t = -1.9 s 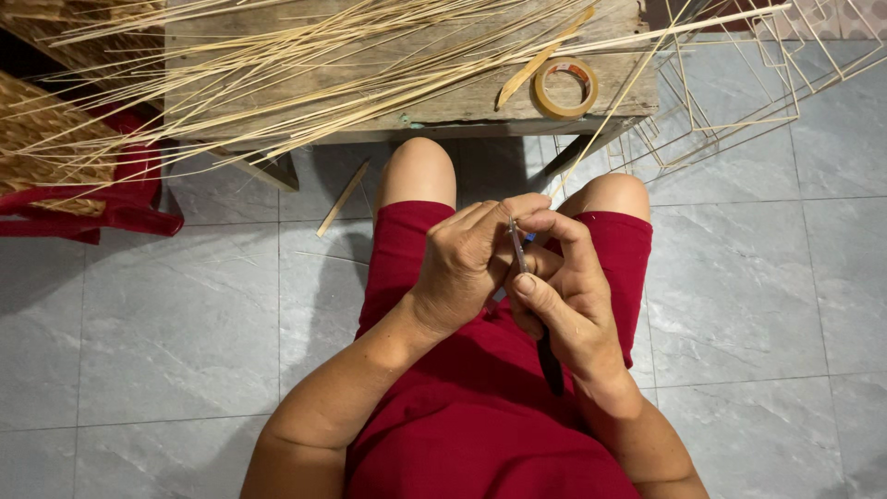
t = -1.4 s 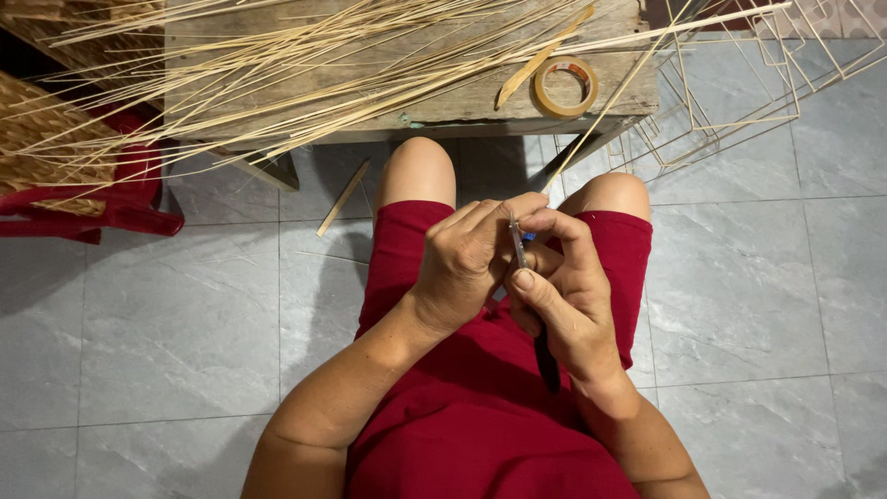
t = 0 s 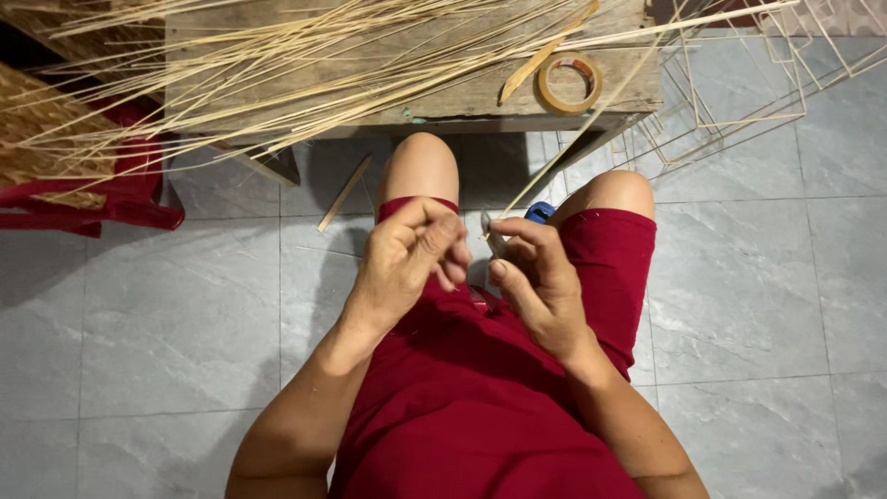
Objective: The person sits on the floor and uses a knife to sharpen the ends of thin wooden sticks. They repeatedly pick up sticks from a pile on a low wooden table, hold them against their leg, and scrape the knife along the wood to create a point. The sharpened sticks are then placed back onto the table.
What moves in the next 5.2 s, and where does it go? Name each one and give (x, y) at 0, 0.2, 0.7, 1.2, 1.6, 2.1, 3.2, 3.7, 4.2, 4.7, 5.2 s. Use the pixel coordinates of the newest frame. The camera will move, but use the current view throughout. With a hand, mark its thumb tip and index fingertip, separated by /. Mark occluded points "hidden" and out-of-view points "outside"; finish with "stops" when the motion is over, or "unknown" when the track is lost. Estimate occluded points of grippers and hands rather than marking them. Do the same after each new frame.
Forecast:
black-handled knife: (513, 277) (507, 279) (510, 295) (512, 298) (526, 281) (517, 282) (550, 260) (515, 272) (533, 260) (523, 261) (531, 257)
long split bamboo stick: (589, 125) (568, 122) (550, 128) (551, 138) (549, 145) (548, 155) (573, 164) (527, 183) (526, 201) (501, 217) (509, 219)
left hand: (450, 222)/(463, 232) (468, 242)/(472, 241) (477, 255)/(475, 256) (477, 268)/(477, 270) (478, 284)/(474, 293) (486, 256)/(487, 273) (463, 301)/(456, 320) (475, 245)/(486, 265) (461, 280)/(460, 294) (461, 259)/(471, 274) (466, 262)/(469, 281)
right hand: (499, 266)/(502, 225) (494, 266)/(496, 228) (493, 278)/(499, 223) (497, 281)/(492, 236) (509, 255)/(508, 224) (501, 261)/(503, 223) (539, 225)/(540, 199) (498, 245)/(500, 214) (524, 221)/(525, 201) (508, 231)/(509, 206) (516, 222)/(516, 201)

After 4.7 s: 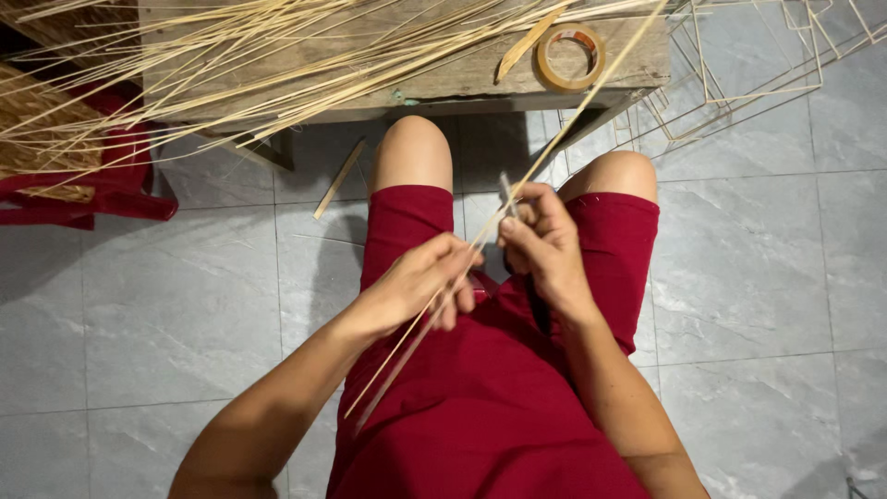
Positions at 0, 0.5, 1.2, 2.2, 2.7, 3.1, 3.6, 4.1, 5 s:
black-handled knife: (524, 254) (532, 250) (518, 256) (524, 252) (565, 232) (536, 242) (577, 226) (594, 220) (622, 210)
long split bamboo stick: (502, 208) (509, 211) (489, 227) (494, 222) (503, 227) (504, 211) (515, 218) (524, 230) (492, 234)
left hand: (460, 253)/(470, 267) (466, 256)/(468, 275) (476, 239)/(483, 254) (483, 233)/(497, 248) (430, 292)/(435, 313) (473, 240)/(485, 253) (439, 279)/(449, 293) (409, 292)/(419, 307) (401, 291)/(416, 304)
right hand: (508, 223)/(510, 197) (517, 213)/(517, 191) (502, 225)/(501, 200) (509, 214)/(509, 194) (555, 185)/(557, 170) (521, 201)/(524, 184) (572, 169)/(577, 156) (594, 161)/(601, 146) (627, 153)/(635, 136)

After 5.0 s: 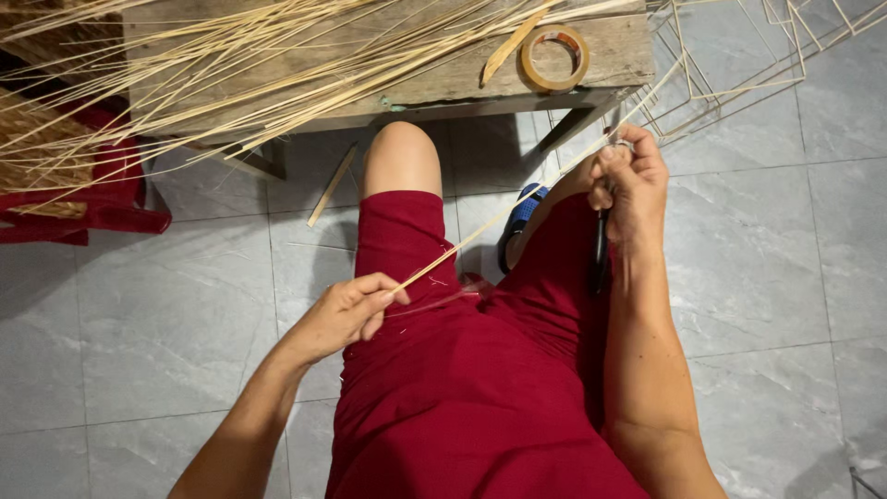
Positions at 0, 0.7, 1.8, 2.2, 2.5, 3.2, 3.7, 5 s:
black-handled knife: (606, 205) (537, 262) (764, 146) (556, 177) (545, 182) (537, 185) (532, 197) (535, 249)
long split bamboo stick: (478, 233) (495, 192) (432, 34) outside hidden hidden hidden hidden
left hand: (390, 292)/(405, 305) (443, 242)/(452, 251) (238, 130)/(251, 120) outside outside (310, 31)/(307, 25) (332, 53)/(329, 51) (379, 89)/(392, 76)
right hand: (608, 149)/(615, 133) (528, 214)/(519, 193) (819, 78)/(812, 68) (559, 109)/(547, 103) (538, 127)/(523, 125) (520, 134)/(505, 136) (517, 144)/(502, 143) (529, 213)/(515, 191)

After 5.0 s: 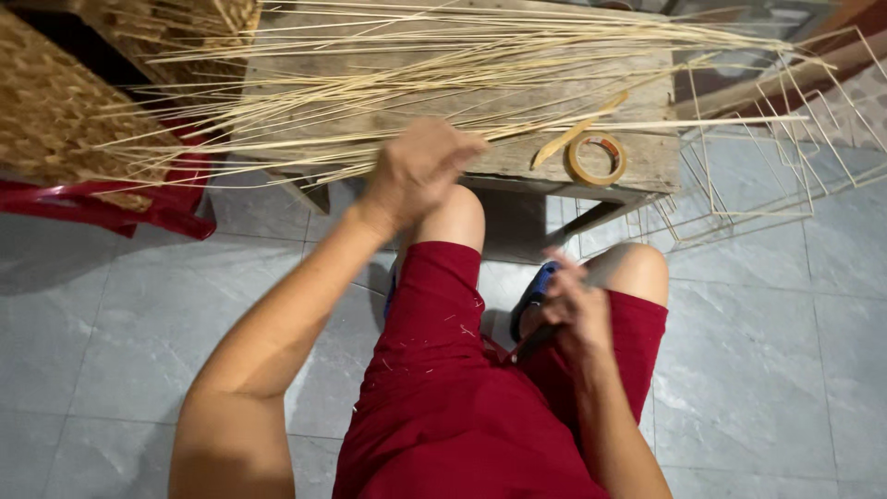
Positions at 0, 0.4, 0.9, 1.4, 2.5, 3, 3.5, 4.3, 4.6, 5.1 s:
black-handled knife: (565, 308) (702, 326) (696, 321) (534, 307) (576, 329) (573, 329) (575, 330) (587, 329) (592, 333) (593, 339)
thin bamboo stick: (485, 141) (586, 266) (606, 291) (499, 301) (502, 288) (500, 290) (499, 293) (501, 294) (501, 294) (487, 299)
left hand: (472, 151)/(486, 143) (530, 259)/(537, 248) (353, 259)/(355, 248) (569, 263)/(577, 235) (563, 273)/(572, 253) (564, 273)/(573, 250) (556, 266)/(578, 244) (575, 270)/(580, 255) (576, 273)/(584, 257) (574, 277)/(571, 263)
right hand: (566, 274)/(553, 253) (740, 295)/(722, 276) (716, 292)/(703, 283) (509, 293)/(504, 300) (605, 308)/(591, 247) (599, 311)/(594, 249) (597, 312)/(590, 251) (616, 309)/(596, 254) (623, 311)/(593, 259) (620, 305)/(583, 279)

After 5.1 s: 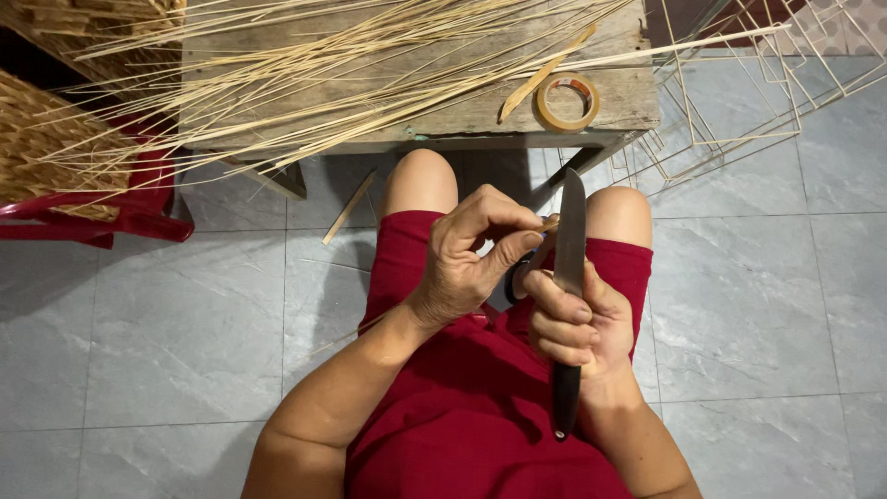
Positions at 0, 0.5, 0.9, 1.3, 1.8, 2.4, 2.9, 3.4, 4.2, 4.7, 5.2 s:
black-handled knife: (568, 302) (549, 300) (555, 295) (537, 294) (524, 285) (533, 278) (537, 284) (535, 284) (557, 276) (537, 279) (527, 281)
thin bamboo stick: (450, 277) (437, 287) (450, 275) (462, 257) (474, 237) (491, 230) (507, 220) (521, 218) (553, 204) (578, 173) (593, 154)
left hand: (539, 241)/(533, 227) (527, 221)/(521, 225) (518, 200)/(514, 207) (531, 183)/(525, 185) (534, 159)/(527, 162) (519, 176)/(515, 161) (511, 227)/(516, 210) (515, 225)/(513, 215) (503, 233)/(510, 222) stops
right hand: (593, 263)/(551, 241) (576, 274)/(556, 225) (585, 262)/(553, 212) (563, 269)/(538, 201) (543, 258)/(522, 208) (548, 249)/(518, 202) (560, 247)/(539, 206) (555, 243)/(534, 207) (567, 231)/(544, 210) (553, 227)/(530, 205) (541, 231)/(520, 206)

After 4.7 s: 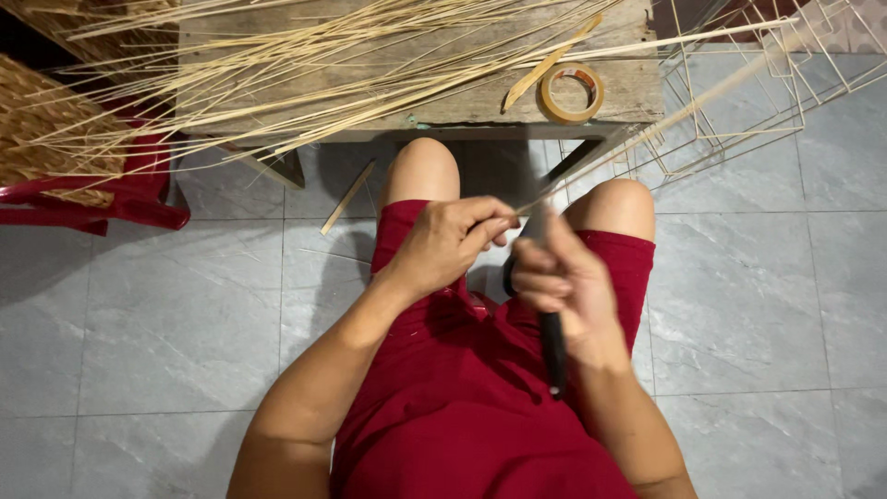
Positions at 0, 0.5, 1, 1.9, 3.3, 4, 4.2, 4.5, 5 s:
thin bamboo stick: (589, 168) (605, 149) (601, 151) (598, 154) (577, 145) (570, 135) stops
left hand: (505, 223)/(512, 222) (506, 223)/(513, 221) (502, 226)/(509, 223) (497, 222)/(507, 222) (496, 218)/(503, 221) (499, 209)/(505, 212) (495, 213)/(503, 212) (490, 210)/(497, 215) (486, 211)/(493, 215)
right hand: (561, 222)/(538, 199) (549, 226)/(529, 200) (545, 229)/(524, 204) (560, 227)/(540, 198) (556, 223)/(533, 188) (537, 230)/(515, 196) stops

